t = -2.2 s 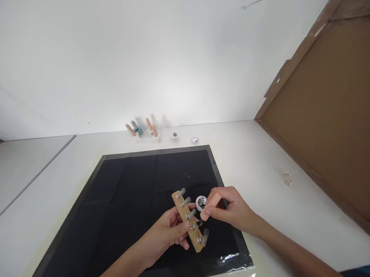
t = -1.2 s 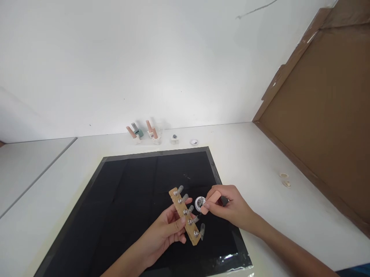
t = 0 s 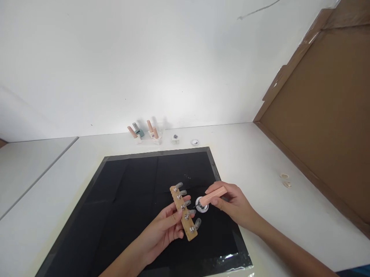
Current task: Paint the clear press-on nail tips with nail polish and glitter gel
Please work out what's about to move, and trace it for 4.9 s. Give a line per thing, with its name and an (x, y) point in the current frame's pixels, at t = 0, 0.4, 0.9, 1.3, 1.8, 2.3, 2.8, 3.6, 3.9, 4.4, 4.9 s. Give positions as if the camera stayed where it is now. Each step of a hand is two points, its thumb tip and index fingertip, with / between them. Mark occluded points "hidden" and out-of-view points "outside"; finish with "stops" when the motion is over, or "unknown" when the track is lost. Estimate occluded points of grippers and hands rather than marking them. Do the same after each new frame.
peach nail polish cap brush: (212, 196) (209, 203) (208, 203) (212, 195) (208, 204) (208, 204) (210, 201) (211, 201) (209, 204) (211, 196) (206, 201)
left hand: (186, 207)/(190, 198) (187, 208)/(193, 203) (187, 209)/(191, 200) (186, 208)/(190, 199) (186, 208)/(191, 199) (187, 208)/(191, 199) (186, 209)/(190, 199) (186, 208)/(190, 199) (187, 209)/(191, 199) (187, 209)/(191, 201) (189, 211)/(194, 208)
right hand: (208, 198)/(204, 197) (203, 203)/(204, 210) (203, 206)/(200, 204) (206, 194)/(206, 202) (202, 205)/(201, 208) (204, 207)/(201, 206) (204, 201)/(206, 211) (204, 201)/(208, 213) (203, 206)/(200, 205) (207, 196)/(202, 197) (202, 203)/(198, 202)

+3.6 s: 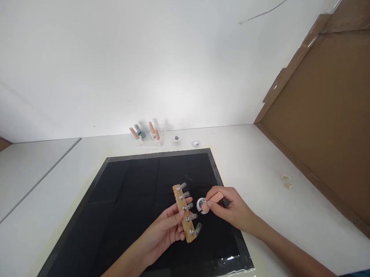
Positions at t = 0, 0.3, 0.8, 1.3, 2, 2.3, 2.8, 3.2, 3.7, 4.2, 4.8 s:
left hand: (187, 208)/(191, 200) (188, 209)/(192, 200) (188, 210)/(193, 202) (190, 212)/(195, 209) (190, 212)/(194, 209) (189, 212)/(194, 204) (189, 212)/(193, 210) (188, 212)/(193, 209) (188, 211)/(193, 207) stops
right hand: (205, 202)/(209, 213) (204, 206)/(201, 206) (208, 197)/(203, 198) (203, 204)/(199, 203) (208, 199)/(203, 197) (210, 199)/(206, 201) (211, 204)/(203, 199) (210, 207)/(210, 201) (211, 207)/(211, 201) (210, 207)/(212, 203) (211, 206)/(211, 204)

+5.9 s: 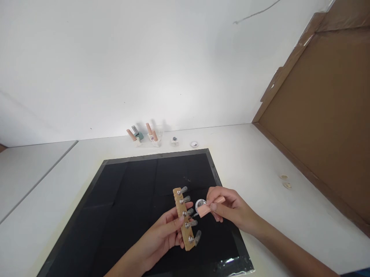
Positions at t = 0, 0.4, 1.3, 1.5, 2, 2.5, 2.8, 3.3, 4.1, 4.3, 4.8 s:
wooden holder with press-on nail tips: (184, 219) (184, 219) (185, 223) (184, 222) (185, 223) (186, 223) (184, 220) (184, 219) (184, 224) stops
left hand: (188, 215)/(194, 205) (187, 214)/(192, 206) (192, 221)/(194, 209) (192, 221)/(194, 208) (192, 221)/(195, 208) (191, 219)/(196, 208) (190, 219)/(195, 206) (191, 220)/(194, 206) (186, 210)/(194, 209) (185, 211)/(194, 210) (188, 214)/(195, 214)
right hand: (210, 204)/(207, 208) (211, 202)/(211, 208) (209, 200)/(209, 205) (209, 199)/(211, 206) (207, 200)/(210, 206) (205, 201)/(211, 209) (208, 198)/(211, 206) (205, 198)/(208, 206) (209, 199)/(206, 197) (208, 203)/(204, 198) (209, 208)/(205, 205)

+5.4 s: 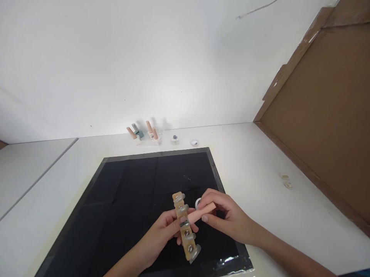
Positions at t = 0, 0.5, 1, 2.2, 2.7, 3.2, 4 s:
peach nail polish cap brush: (201, 213) (206, 211) (208, 208) (209, 209) (206, 215) (212, 211) (211, 212)
right hand: (201, 214)/(197, 213) (205, 212)/(204, 213) (206, 208)/(206, 209) (207, 212)/(206, 213) (206, 220)/(203, 220) (210, 212)/(211, 216) (212, 215)/(211, 220)

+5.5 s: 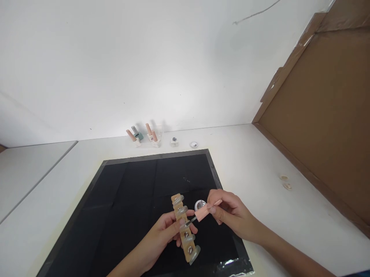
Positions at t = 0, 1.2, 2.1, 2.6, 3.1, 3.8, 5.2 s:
peach nail polish cap brush: (208, 210) (205, 207) (206, 210) (205, 208) (209, 212) (216, 222) (207, 203)
left hand: (190, 215)/(197, 213) (192, 217)/(196, 222) (191, 216)/(197, 214) (193, 218)/(195, 222) (190, 216)/(197, 214) stops
right hand: (209, 207)/(210, 215) (210, 201)/(205, 209) (209, 204)/(206, 210) (209, 205)/(205, 209) (222, 218)/(210, 211) (249, 230)/(219, 222) (233, 178)/(211, 201)

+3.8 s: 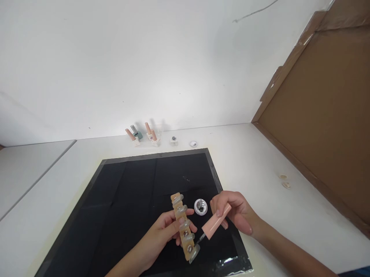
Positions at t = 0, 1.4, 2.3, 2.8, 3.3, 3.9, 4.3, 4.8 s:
wooden holder with press-on nail tips: (184, 227) (184, 227) (184, 227) (184, 227) (184, 227) (184, 228) (183, 227) (176, 221)
peach nail polish cap brush: (216, 222) (206, 203) (210, 193) (211, 193) (213, 203) (203, 220) (202, 214) (219, 199)
left hand: (190, 217)/(196, 213) (191, 216)/(197, 214) (190, 216)/(196, 213) (190, 215)/(196, 212) (191, 215)/(197, 213) (189, 216)/(196, 214) (188, 215)/(195, 216) (181, 209)/(187, 201)
right hand: (248, 230)/(218, 221) (232, 177)/(210, 201) (231, 173)/(212, 190) (228, 174)/(212, 192) (224, 212)/(224, 212) (206, 228)/(201, 225) (202, 216)/(198, 215) (218, 190)/(215, 197)

